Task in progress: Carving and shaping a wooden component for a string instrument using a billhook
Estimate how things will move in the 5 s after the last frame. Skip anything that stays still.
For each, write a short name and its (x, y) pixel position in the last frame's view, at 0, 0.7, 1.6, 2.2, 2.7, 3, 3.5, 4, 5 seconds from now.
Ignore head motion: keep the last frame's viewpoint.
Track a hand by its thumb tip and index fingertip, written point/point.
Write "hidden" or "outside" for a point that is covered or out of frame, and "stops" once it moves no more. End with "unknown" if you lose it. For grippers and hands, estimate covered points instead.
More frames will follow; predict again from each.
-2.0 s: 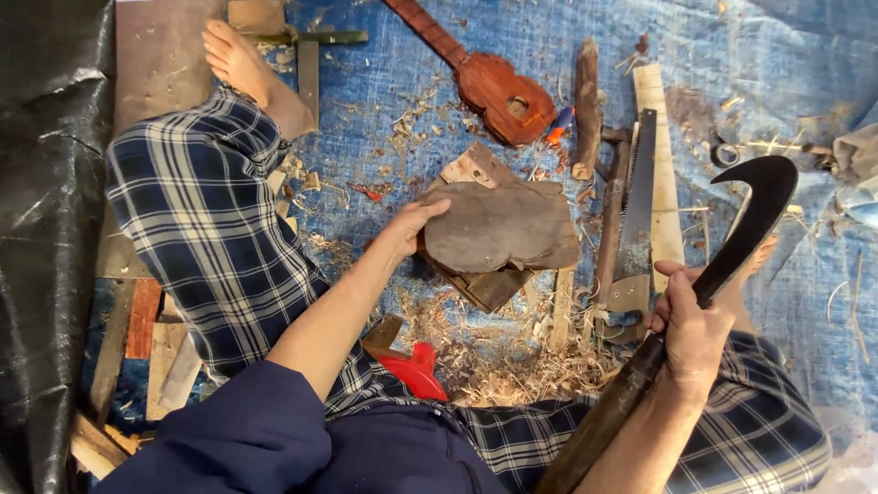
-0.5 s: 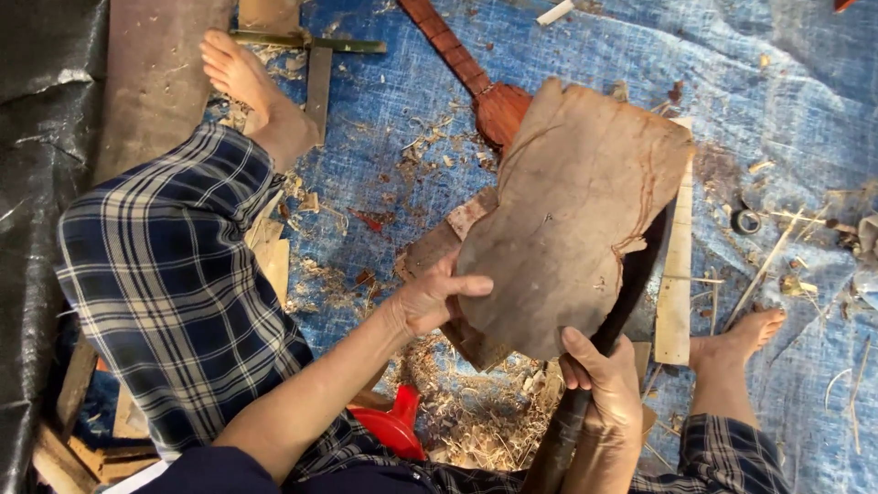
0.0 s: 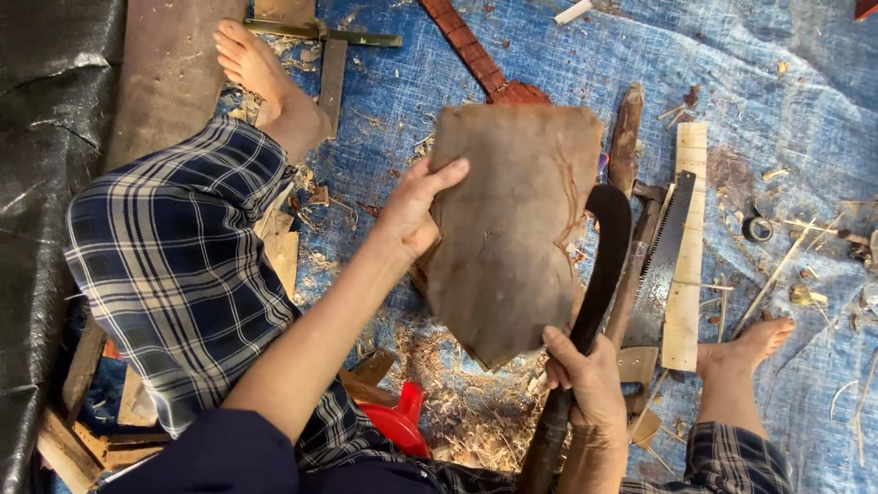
guitar-shaped wooden board: (510, 231) (486, 223) (500, 225) (499, 226) (502, 229) (506, 225) (503, 226) (499, 227) (497, 235)
long-handled black billhook: (578, 346) (586, 347) (573, 323) (560, 314) (545, 319) (544, 313) (538, 316) stops
left hand: (463, 169)/(466, 153) (457, 208)/(468, 171) (493, 206)/(488, 200) (504, 222)/(502, 209) (502, 216)/(514, 185) (500, 221)/(514, 189) (501, 226)/(511, 191) (494, 228)/(506, 198) (486, 235)/(504, 199)
right hand: (548, 335)/(556, 351) (584, 314)/(569, 295) (552, 289)/(541, 308) (536, 293)/(521, 297) (534, 296)/(514, 299) (537, 287)/(528, 280) (522, 284)/(505, 293) (520, 284)/(512, 323) (518, 288)/(503, 302)

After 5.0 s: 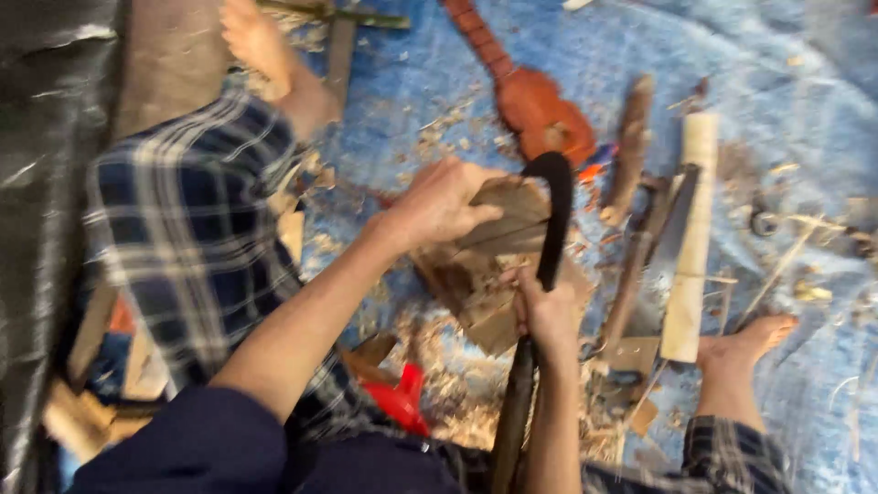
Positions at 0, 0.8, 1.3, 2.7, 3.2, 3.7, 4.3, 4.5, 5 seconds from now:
guitar-shaped wooden board: (503, 217) (508, 214) (499, 210) (528, 231) (535, 229) (525, 227) (524, 225) (522, 229) (539, 233)
long-handled black billhook: (539, 305) (539, 298) (531, 294) (599, 305) (601, 296) (565, 289) (521, 289) (573, 289) (568, 300)
left hand: (493, 216)/(511, 180) (497, 207)/(513, 175) (491, 204)/(504, 178) (463, 229)/(466, 213) (463, 232)/(467, 216) (462, 227)/(467, 214) (459, 228)/(463, 210) (459, 232)/(463, 218) (479, 228)/(465, 230)
right hand: (522, 271)/(507, 285) (528, 274)/(531, 240) (514, 269)/(497, 277) (596, 281)/(570, 292) (601, 268)/(572, 287) (534, 272)/(608, 228) (510, 264)/(494, 274) (561, 266)/(540, 279) (552, 280)/(545, 290)

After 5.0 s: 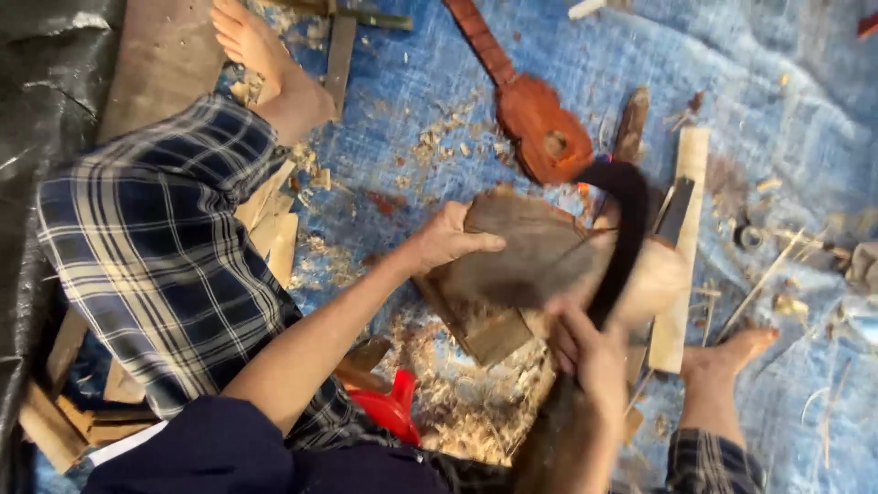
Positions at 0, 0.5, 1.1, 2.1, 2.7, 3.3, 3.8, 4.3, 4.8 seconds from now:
guitar-shaped wooden board: (556, 257) (542, 160) (516, 196) (661, 188) (622, 226) (643, 245) (669, 265) (663, 270) (651, 268)
long-handled black billhook: (587, 336) (587, 376) (539, 378) stops
left hand: (495, 247)/(481, 248) (472, 64)/(464, 75) outside/(514, 91) (566, 262)/(572, 213) (527, 283)/(535, 230) (523, 300)/(535, 249) (533, 317)/(559, 272) (558, 319)/(568, 276) (556, 327)/(556, 310)
right hand: (566, 306)/(557, 316) (582, 323)/(600, 326) (596, 309)/(601, 284) (611, 333)/(614, 308) (639, 326)/(672, 290) (655, 332)/(688, 319) (702, 329)/(678, 307) (709, 324)/(671, 325) (684, 328)/(647, 334)

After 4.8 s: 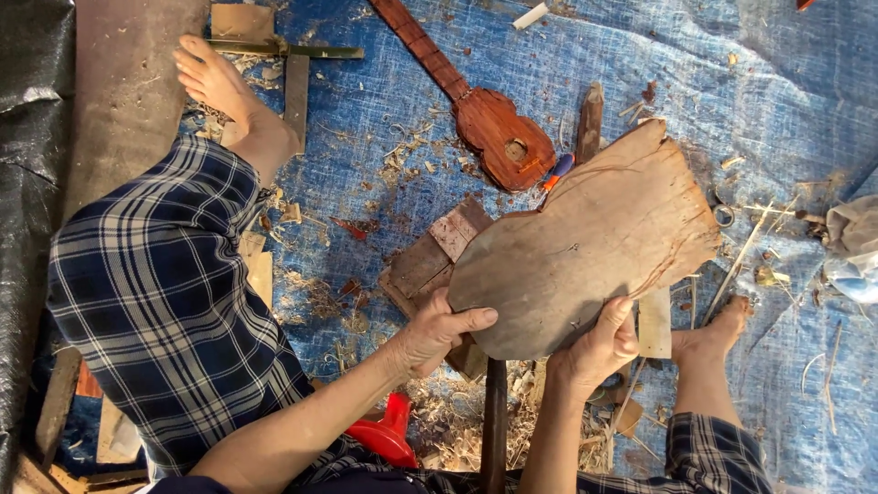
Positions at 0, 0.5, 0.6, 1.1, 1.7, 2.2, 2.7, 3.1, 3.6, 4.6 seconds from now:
guitar-shaped wooden board: (587, 247) (554, 232) (550, 234) (531, 238) (462, 216) (443, 212) (475, 197) (483, 205) (488, 203) (485, 196)
long-handled black billhook: (497, 373) (497, 373) (497, 373) (497, 373) (496, 337) (536, 340) (522, 333) (552, 326) (520, 325) (513, 326)
left hand: (507, 318)/(506, 301) (500, 308)/(497, 299) (501, 311)/(501, 295) (485, 288)/(480, 262) (415, 199)/(396, 189) (416, 190)/(433, 175) (466, 184)/(480, 166) (488, 196)/(493, 176) (481, 184)/(489, 177) (477, 184)/(480, 172)
right hand: (630, 298)/(599, 310) (587, 280)/(588, 262) (588, 286)/(591, 265) (571, 283)/(573, 264) (494, 306)/(519, 282) (527, 323)/(534, 290) (510, 302)/(509, 316) (540, 298)/(530, 306) (507, 291)/(503, 300) (499, 298)/(496, 315)

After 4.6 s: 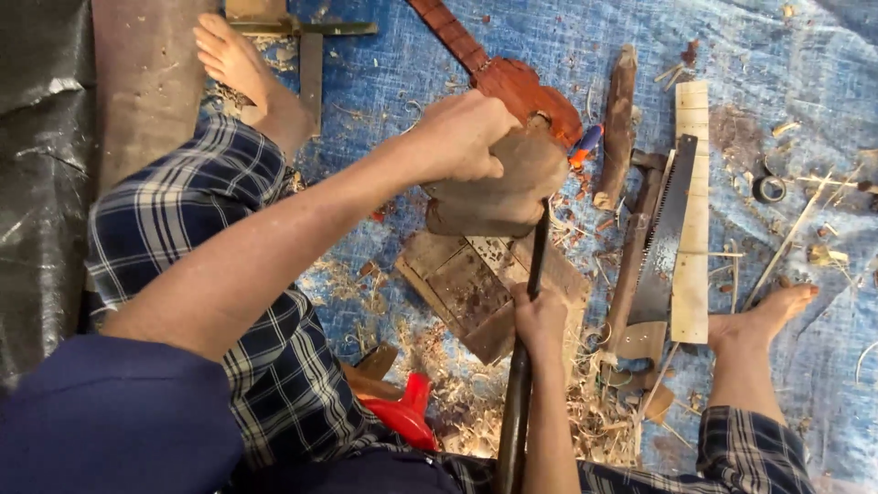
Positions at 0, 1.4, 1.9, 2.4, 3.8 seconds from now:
guitar-shaped wooden board: (497, 181) (506, 190) (496, 189) (476, 195) (481, 194)
long-handled black billhook: (530, 316) (554, 315) (551, 314) (539, 311) (567, 312)
left hand: (488, 169)/(490, 156) (506, 185)/(501, 169) (493, 180)/(491, 163) (461, 184)/(472, 170) (461, 186)/(481, 161)
right hand: (516, 286)/(513, 303) (533, 286)/(538, 305) (533, 286)/(528, 302) (523, 281)/(511, 283) (554, 276)/(544, 270)

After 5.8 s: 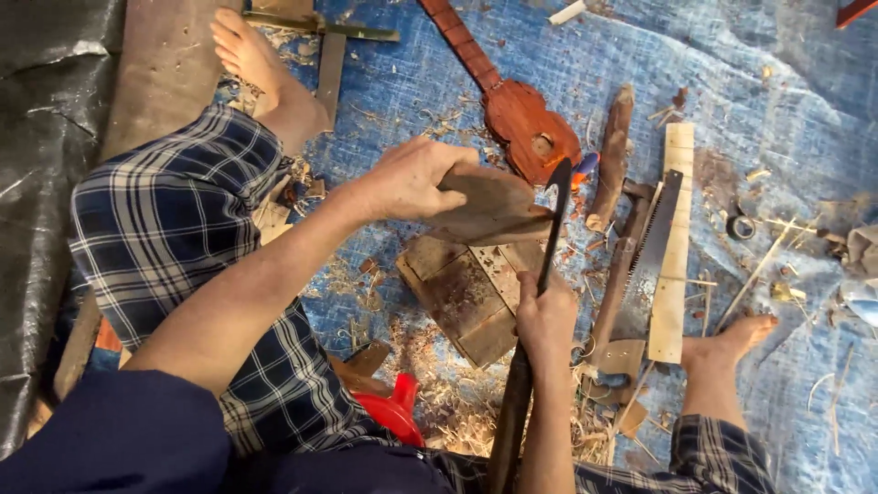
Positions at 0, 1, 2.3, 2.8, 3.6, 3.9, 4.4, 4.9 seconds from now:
long-handled black billhook: (536, 309) (596, 326) (527, 314) (556, 312) (591, 318) (540, 312) (531, 309) (525, 312)
left hand: (456, 196)/(473, 179) (494, 195)/(505, 177) (474, 197)/(484, 182) (460, 196)/(469, 180) (462, 189)/(472, 180) (471, 189)/(478, 173) (475, 188)/(468, 176) (459, 193)/(462, 176)
right hand: (522, 281)/(514, 282) (589, 293)/(570, 289) (513, 286)/(501, 290) (541, 286)/(536, 281) (577, 290)/(569, 275) (525, 287)/(515, 285) (519, 286)/(506, 286) (512, 287)/(503, 291)

